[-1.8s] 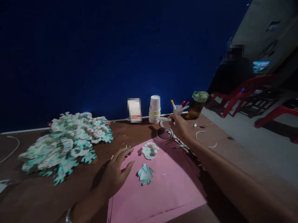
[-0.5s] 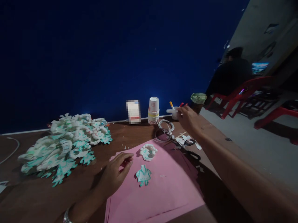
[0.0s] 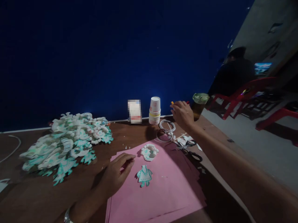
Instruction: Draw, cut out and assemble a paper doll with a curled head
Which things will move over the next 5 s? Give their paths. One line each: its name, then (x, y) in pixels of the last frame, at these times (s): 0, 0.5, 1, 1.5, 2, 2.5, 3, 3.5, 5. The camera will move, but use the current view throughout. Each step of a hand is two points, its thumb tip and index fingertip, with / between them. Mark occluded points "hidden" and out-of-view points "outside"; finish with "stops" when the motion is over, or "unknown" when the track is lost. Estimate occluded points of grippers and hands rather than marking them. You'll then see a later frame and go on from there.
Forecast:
thin white tape roll: (164, 134) (160, 130) (146, 147) (140, 155) (141, 153) (140, 154) stops
left hand: (133, 161)/(136, 159) (132, 162)/(135, 159) (134, 152)/(135, 136) (134, 146)/(137, 152) (140, 160)/(141, 158) (147, 165)/(145, 169) (145, 165)/(144, 171) (144, 165)/(144, 171) (146, 165)/(147, 162)
right hand: (171, 110)/(169, 110) (162, 135)/(161, 137) (154, 151)/(152, 154) (149, 170)/(147, 168) (151, 157)/(150, 150) (153, 159)/(151, 162) (153, 160)/(152, 162) (157, 156)/(154, 158) (152, 161)/(147, 160)

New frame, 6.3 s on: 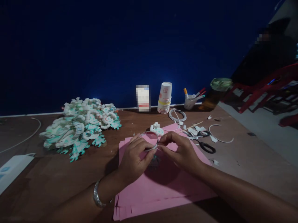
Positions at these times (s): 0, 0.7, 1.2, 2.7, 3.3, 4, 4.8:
thin white tape roll: (149, 141) (147, 138) (145, 137) (177, 116) stops
small piece of white tape: hidden hidden hidden (154, 132) (147, 145) (147, 142) (154, 149)
left hand: (155, 148)/(154, 153) (152, 147)/(152, 153) (150, 147)/(151, 153) (149, 127)/(150, 128) (148, 146)/(147, 153) (145, 144)/(142, 149) (151, 153)/(156, 155)
right hand: (160, 146)/(161, 144) (161, 146)/(158, 147) (157, 148)/(156, 152) (164, 139)/(158, 133) (160, 156)/(152, 152) (163, 140)/(158, 136) (158, 152)/(156, 154)

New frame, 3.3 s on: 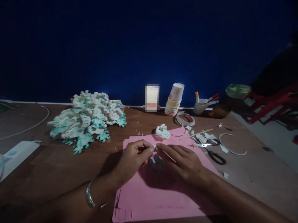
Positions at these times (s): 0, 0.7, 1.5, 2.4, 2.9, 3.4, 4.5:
small piece of white tape: (155, 147) (154, 144) (161, 151) (161, 154) (161, 153) (161, 154) (160, 152)
left hand: (155, 148)/(154, 156) (152, 146)/(148, 150) (157, 155)/(163, 159) (158, 156)/(162, 161) (159, 154)/(160, 158) (160, 156)/(159, 162) (158, 150)/(154, 155)
right hand: (168, 161)/(159, 155) (171, 144)/(167, 139) (165, 155)/(163, 157) (166, 154)/(164, 158) (162, 154)/(164, 158) (164, 156)/(164, 159) (165, 152)/(168, 158)

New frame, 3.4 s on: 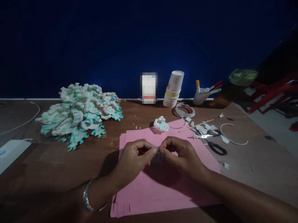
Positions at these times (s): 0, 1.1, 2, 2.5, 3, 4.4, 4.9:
curled white and green paper doll head: (161, 124) (161, 124) (162, 123) (156, 123) (156, 135) (156, 139) (157, 141)
small piece of white tape: (158, 148) (157, 146) (175, 128) (175, 127) (167, 140) hidden hidden
left hand: (157, 150)/(156, 156) (154, 144)/(151, 149) (161, 138)/(165, 131) (159, 126)/(158, 124) (156, 141)/(153, 143) (154, 148)/(160, 147) (154, 150)/(161, 150)
right hand: (161, 150)/(162, 153) (162, 146)/(165, 152) (178, 124)/(180, 129) (176, 125)/(178, 129) (173, 141)/(171, 146) (169, 158)/(165, 158) (168, 156)/(165, 156)

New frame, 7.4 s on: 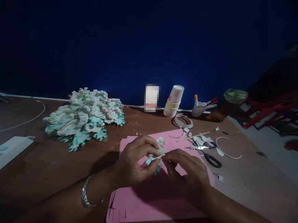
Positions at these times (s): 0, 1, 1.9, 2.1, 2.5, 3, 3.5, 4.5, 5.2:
curled white and green paper doll head: (156, 149) (159, 149) (157, 146) (156, 146) (156, 146) (156, 143) (158, 145) (167, 139) (160, 141)
left hand: (157, 158)/(162, 157) (155, 158)/(159, 160) (153, 154)/(153, 156) (155, 149)/(154, 152) (156, 148)/(156, 150) (155, 150)/(158, 153) (158, 152)/(159, 156) (154, 154)/(153, 132) (160, 150)/(159, 141)
right hand: (167, 159)/(163, 164) (165, 164)/(158, 162) (175, 153)/(171, 153) (168, 156)/(169, 144) (168, 156)/(168, 155) (162, 151)/(164, 158) (168, 154)/(167, 158) (176, 159)/(171, 161) (171, 161)/(165, 161)

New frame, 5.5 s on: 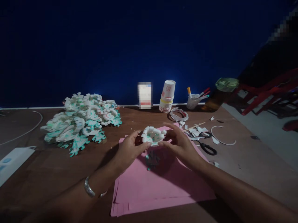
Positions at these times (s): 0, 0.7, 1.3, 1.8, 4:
curled white and green paper doll head: (153, 136) (152, 142) (152, 144) (152, 144) (152, 141)
left hand: (152, 143)/(151, 135) (146, 150)/(149, 142) (148, 152)/(152, 153) (149, 155)/(152, 154) (148, 161)/(152, 163)
right hand: (160, 142)/(162, 126) (155, 144)/(154, 142) (157, 148)/(154, 144) (158, 149)/(154, 144) (155, 158)/(156, 155)

